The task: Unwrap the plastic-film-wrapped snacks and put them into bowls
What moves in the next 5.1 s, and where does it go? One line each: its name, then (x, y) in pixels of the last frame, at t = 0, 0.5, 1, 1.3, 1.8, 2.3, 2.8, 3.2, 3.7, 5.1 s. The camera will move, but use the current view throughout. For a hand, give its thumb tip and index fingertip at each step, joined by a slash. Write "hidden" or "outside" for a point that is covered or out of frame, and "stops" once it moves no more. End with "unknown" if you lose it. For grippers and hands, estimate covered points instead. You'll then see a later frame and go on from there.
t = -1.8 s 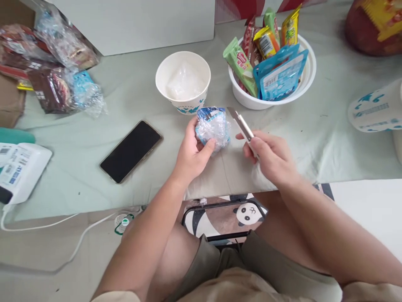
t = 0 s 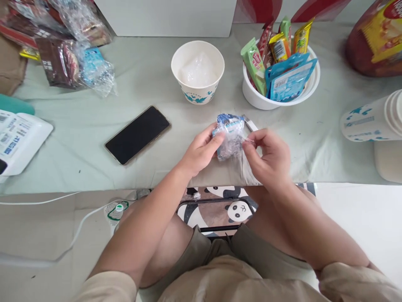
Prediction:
blue snack packets: (229, 136) (235, 146) (222, 128) (215, 128) (206, 122) (189, 120) (216, 138) (215, 134) (218, 134) (223, 128)
clear plastic film: (232, 138) (268, 125) (229, 104) (212, 100) (193, 103) (193, 112) (222, 122) (221, 117) (225, 124) (215, 134)
left hand: (229, 130)/(232, 126) (236, 132)/(227, 146) (228, 129)/(226, 127) (224, 124)/(222, 124) (206, 112)/(208, 117) (183, 104)/(186, 107) (218, 119)/(217, 121) (224, 135)/(220, 127) (226, 138)/(220, 125) (205, 132)/(220, 119)
right hand: (244, 144)/(245, 147) (292, 118)/(288, 122) (231, 147)/(226, 142) (225, 148)/(231, 136) (237, 140)/(240, 141) (243, 140)/(249, 136) (243, 138)/(243, 134) (222, 150)/(227, 140) (240, 139)/(242, 140) (218, 145)/(234, 118)

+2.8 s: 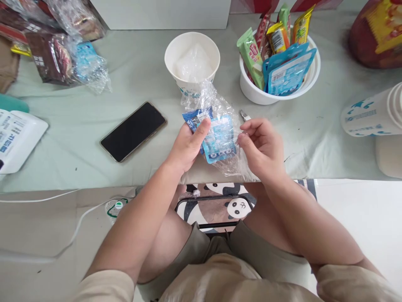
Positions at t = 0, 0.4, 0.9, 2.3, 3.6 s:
blue snack packets: (211, 134) (210, 130) (214, 130) (218, 124) (279, 88)
clear plastic film: (217, 117) (216, 112) (221, 119) (210, 131) (147, 103)
left hand: (212, 114)/(213, 117) (220, 131)/(216, 123) (221, 134)/(215, 121) (199, 128)/(216, 115) (129, 90)/(151, 86)
right hand: (239, 134)/(239, 130) (218, 147)/(223, 136) (235, 134)/(238, 136) (214, 141)/(230, 114) (269, 99)/(293, 78)

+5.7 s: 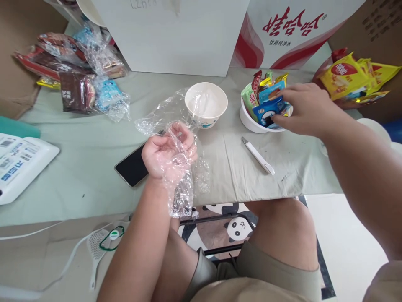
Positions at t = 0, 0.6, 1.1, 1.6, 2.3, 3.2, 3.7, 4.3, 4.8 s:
clear plastic film: (178, 147) (168, 167) (207, 159) (214, 169) (213, 168) (218, 169) (216, 171) (218, 169) (219, 156)
left hand: (172, 134)/(181, 133) (177, 130)/(180, 153) (160, 132)/(172, 134) (185, 137)/(185, 145) (182, 136)/(184, 151) (180, 133)/(180, 149) (183, 135)/(175, 149) (180, 138)/(178, 153) (147, 106)/(171, 127)
right hand: (269, 115)/(270, 106) (210, 171)/(205, 145) (255, 148)/(255, 158) (249, 142)/(247, 154) (246, 157)/(250, 159) (257, 160)/(274, 161) (263, 163)/(261, 153) (274, 146)/(280, 136) (256, 151)/(265, 127)

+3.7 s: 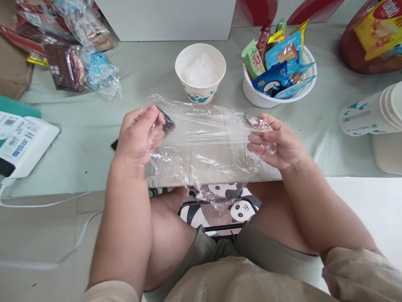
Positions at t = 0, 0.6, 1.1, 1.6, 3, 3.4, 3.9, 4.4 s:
clear plastic film: (206, 147) (211, 146) (212, 131) (219, 136) (228, 147) (219, 189) (224, 132) (218, 138)
left hand: (167, 104)/(161, 122) (168, 111)/(166, 127) (120, 67)/(158, 99) (174, 157)/(169, 121) (180, 107)/(170, 111) (208, 138)/(202, 136) (193, 111)/(207, 121) (205, 135)/(192, 113)
right hand: (260, 136)/(261, 126) (278, 118)/(287, 106) (255, 124)/(269, 97) (274, 121)/(296, 95) (282, 122)/(278, 108) (224, 158)/(218, 136) (236, 134)/(238, 136) (241, 131)/(246, 105)

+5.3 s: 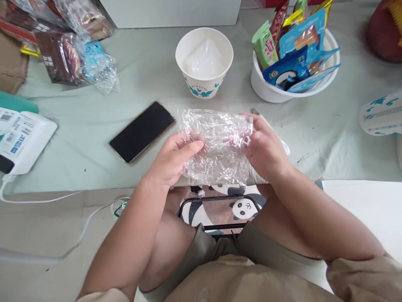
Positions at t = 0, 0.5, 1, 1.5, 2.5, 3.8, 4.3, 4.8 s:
clear plastic film: (217, 147) (226, 145) (220, 144) (223, 141) (192, 88) (235, 60) (321, 5) (369, 1)
white paper bowl with teal pattern: (204, 62) (204, 62) (204, 62) (204, 62) (194, 80) (230, 65) (316, 9) (361, 8)
white plastic bowl of assorted snacks: (295, 65) (295, 65) (295, 65) (295, 65) (295, 65) (325, 91) (330, 93) (330, 93)
reddish-brown bowl of yellow snack packets: (385, 31) (385, 31) (385, 31) (385, 31) (385, 31) (385, 31) (385, 31) outside
left hand: (208, 143)/(203, 144) (206, 133)/(204, 134) (207, 136)/(211, 127) (218, 143)/(223, 141) (192, 103)/(186, 77) (229, 86)/(216, 82) (302, 35)/(294, 25) (339, 29)/(339, 15)
right hand: (241, 129)/(234, 124) (244, 131)/(241, 132) (226, 151)/(224, 144) (227, 141)/(230, 124) (197, 88)/(202, 81) (336, 113)/(337, 117) outside outside

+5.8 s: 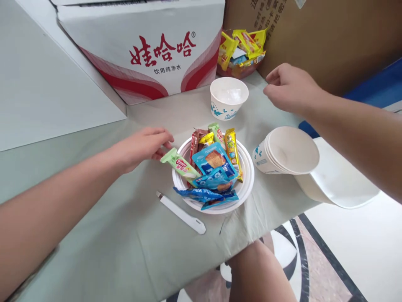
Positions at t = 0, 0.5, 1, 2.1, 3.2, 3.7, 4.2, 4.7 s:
white paper bowl with teal pattern: (229, 98) (238, 85) (242, 80) hidden (256, 71) (245, 67) (242, 72) (242, 72)
white plastic bowl of assorted snacks: (214, 174) (216, 174) (228, 125) (261, 109) (270, 106) (267, 101) (250, 112) (250, 112)
left hand: (177, 138)/(173, 143) (197, 177)/(191, 174) (211, 134)/(213, 134) (249, 115)/(253, 117) (267, 117)/(255, 114) (262, 112)/(252, 110) (241, 107)/(243, 116) outside
right hand: (261, 95)/(260, 84) (245, 93)/(247, 93) (256, 93)/(253, 87) unknown

